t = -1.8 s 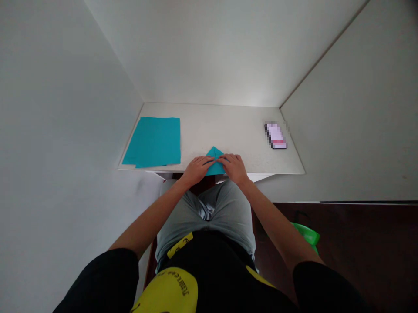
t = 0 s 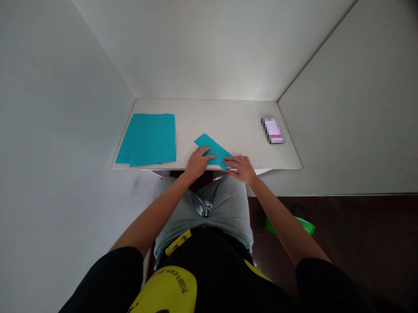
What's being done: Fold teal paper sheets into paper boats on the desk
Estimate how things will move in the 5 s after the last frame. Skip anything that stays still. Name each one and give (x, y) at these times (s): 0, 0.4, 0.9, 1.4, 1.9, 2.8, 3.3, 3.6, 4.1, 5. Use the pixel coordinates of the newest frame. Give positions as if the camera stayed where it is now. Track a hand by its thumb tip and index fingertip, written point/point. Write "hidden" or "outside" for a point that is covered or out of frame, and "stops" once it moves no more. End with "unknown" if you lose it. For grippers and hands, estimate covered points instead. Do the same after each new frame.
teal folded paper boat: (215, 151) (214, 151) (213, 158) (212, 162) (212, 161) (213, 164) (213, 164) (216, 166) (213, 151) (214, 154)
left hand: (207, 159)/(216, 155) (211, 161)/(216, 157) (214, 178)/(213, 159) (195, 167)/(200, 164) (197, 163)/(196, 150) (195, 170)/(201, 162) (200, 169)/(202, 162) (200, 167)/(202, 166) (199, 154)/(197, 153) (204, 164)/(205, 160)
right hand: (225, 170)/(222, 162) (224, 160)/(225, 161) (224, 158)/(222, 158) (225, 164)/(222, 161) (225, 160)/(223, 150) (233, 165)/(226, 161) (222, 175)/(216, 159) (226, 169)/(225, 164) (227, 152)/(229, 152) (227, 161)/(227, 153)

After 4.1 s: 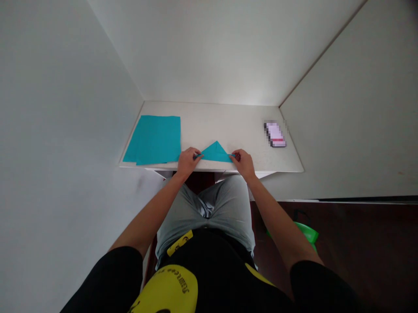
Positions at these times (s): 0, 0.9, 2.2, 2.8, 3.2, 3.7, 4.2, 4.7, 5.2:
teal folded paper boat: (216, 153) (217, 155) (214, 158) (220, 162) (221, 166) (220, 169) (218, 156) (213, 144) (214, 148)
left hand: (202, 155)/(200, 154) (207, 165)/(208, 161) (204, 155)/(207, 153) (211, 159)/(210, 158) (213, 162)/(222, 154) (210, 170)/(217, 164) (207, 153)/(211, 152) (209, 154)/(209, 144) (217, 161)/(213, 145)
right hand: (229, 154)/(232, 154) (229, 163)/(229, 154) (223, 163)/(217, 155) (229, 159)/(227, 155) (227, 162)/(219, 156) (229, 173)/(224, 166) (228, 151)/(226, 151) (220, 151)/(220, 150) (214, 153)/(214, 153)

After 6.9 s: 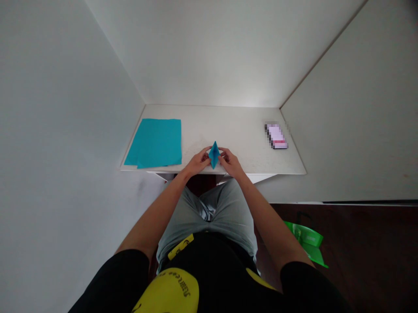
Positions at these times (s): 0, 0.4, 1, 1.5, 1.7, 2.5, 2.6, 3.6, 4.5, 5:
teal folded paper boat: (214, 155) (215, 154) (214, 155) (215, 148) (214, 150) (214, 153) (214, 152) (254, 123) stops
left hand: (210, 160)/(213, 147) (208, 155)/(210, 153) (211, 152)/(211, 155) (201, 145)/(199, 150) (205, 148)/(202, 149) (195, 142)/(200, 147) (195, 143)/(200, 146) (195, 145)/(200, 148) (178, 167)/(175, 157) (157, 146)/(160, 142)
right hand: (218, 157)/(217, 149) (222, 155)/(219, 154) (218, 154)/(219, 158) (228, 148)/(229, 153) (226, 149)/(228, 154) (227, 150)/(228, 150) (226, 152)/(228, 146) (257, 132)/(260, 126) (240, 151)/(240, 151) (239, 151)/(240, 152)

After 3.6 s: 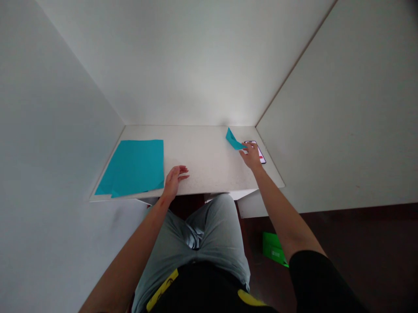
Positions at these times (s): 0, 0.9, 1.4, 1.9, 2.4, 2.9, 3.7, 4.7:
teal paper sheet: (140, 166) (143, 168) (147, 165) (188, 164) (191, 175) (201, 174) (200, 175) (198, 180)
left hand: (178, 166)/(183, 168) (159, 190)/(157, 179) (135, 171)/(139, 166) (157, 162)/(162, 159) (161, 159)/(166, 164) (208, 178)/(202, 171) (192, 183)/(199, 175) (211, 197)/(209, 184)
right hand: (237, 149)/(240, 143) (223, 168)/(223, 168) (222, 168)/(223, 169) (224, 166)/(224, 165) (216, 173)/(214, 168) (217, 175)/(212, 173) (215, 183)/(213, 179) (215, 186)/(213, 177)

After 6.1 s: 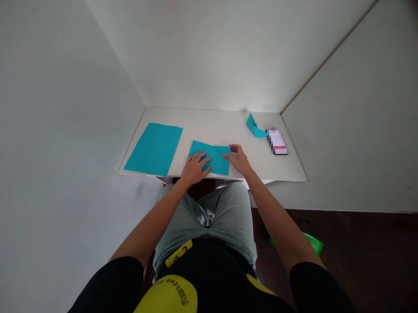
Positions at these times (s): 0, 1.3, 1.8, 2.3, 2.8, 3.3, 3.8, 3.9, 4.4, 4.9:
teal paper sheet: (210, 158) (208, 158) (210, 161) (211, 167) (212, 166) (212, 165) (211, 166) (211, 166) (210, 173) (213, 161)
left hand: (210, 167)/(212, 158) (205, 160)/(201, 148) (210, 170)/(209, 157) (207, 181)/(209, 168) (206, 173)/(208, 167) (203, 168)/(209, 165) (206, 180)/(209, 166) (201, 178)/(205, 165) (195, 169)/(196, 166) (212, 168)/(212, 161)
right hand: (223, 154)/(228, 146) (221, 163)/(214, 157) (220, 163)/(214, 158) (216, 181)/(216, 164) (219, 172)/(216, 167) (219, 164)/(218, 158) (215, 181)/(215, 164) (219, 181)/(219, 164) (226, 173)/(223, 173) (223, 160)/(228, 156)

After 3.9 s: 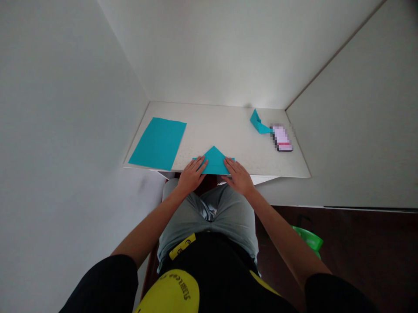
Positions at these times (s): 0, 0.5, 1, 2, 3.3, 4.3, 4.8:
left hand: (205, 174)/(209, 161) (199, 164)/(200, 162) (216, 164)/(216, 157) (217, 174)/(222, 166) (203, 167)/(203, 156) (205, 176)/(213, 166) (206, 174)/(212, 165)
right hand: (223, 177)/(223, 160) (230, 169)/(227, 169) (227, 157)/(231, 152) (228, 164)/(229, 162) (232, 165)/(231, 154) (237, 163)/(230, 158) (220, 172)/(219, 158)

